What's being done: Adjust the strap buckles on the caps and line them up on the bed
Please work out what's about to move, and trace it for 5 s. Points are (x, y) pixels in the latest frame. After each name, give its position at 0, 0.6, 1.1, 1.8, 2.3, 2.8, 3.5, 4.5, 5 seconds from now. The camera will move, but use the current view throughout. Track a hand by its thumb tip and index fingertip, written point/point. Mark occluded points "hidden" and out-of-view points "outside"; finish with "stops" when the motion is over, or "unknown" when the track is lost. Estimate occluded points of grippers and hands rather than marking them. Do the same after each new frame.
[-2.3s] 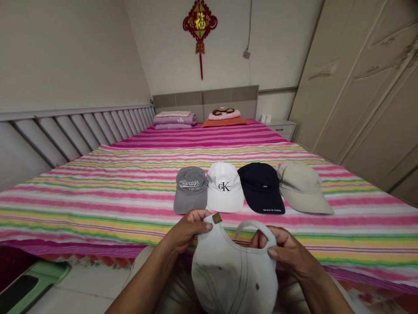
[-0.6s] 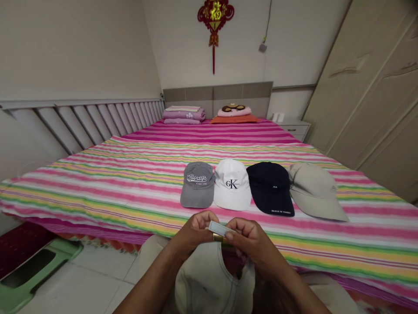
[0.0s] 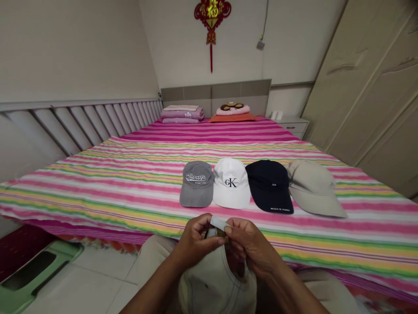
left hand: (224, 242)/(219, 230) (207, 224)/(211, 220) (212, 231)/(213, 223) (219, 240)/(216, 226) (222, 243)/(219, 229) (220, 243)/(220, 228) (219, 236)/(219, 223) (213, 241)/(217, 229) (218, 239)/(218, 229)
right hand: (225, 224)/(231, 236) (228, 230)/(232, 237) (227, 231)/(231, 239) (222, 230)/(227, 242) (222, 232)/(227, 239) (222, 232)/(227, 242) (224, 225)/(226, 237) (219, 232)/(225, 243) (219, 230)/(223, 241)

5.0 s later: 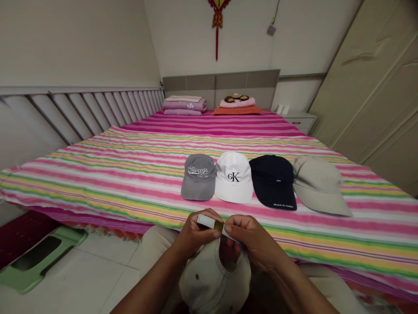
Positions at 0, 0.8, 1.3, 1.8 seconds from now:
pale blue baseball cap: (214, 274) (211, 275) (212, 267) (219, 262)
left hand: (222, 234)/(222, 223) (217, 225)/(214, 231) (202, 211)/(201, 217) (206, 209)/(203, 216)
right hand: (223, 225)/(226, 235) (221, 224)/(223, 234) (237, 233)/(233, 231) (244, 216)/(243, 218)

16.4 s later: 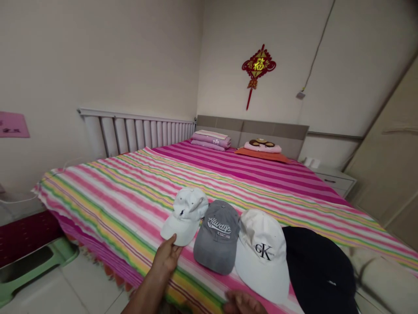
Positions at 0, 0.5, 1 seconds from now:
pale blue baseball cap: (185, 215) (206, 252) (241, 307)
left hand: (178, 233)/(177, 228) (191, 311)/(196, 271) (189, 287)/(207, 282)

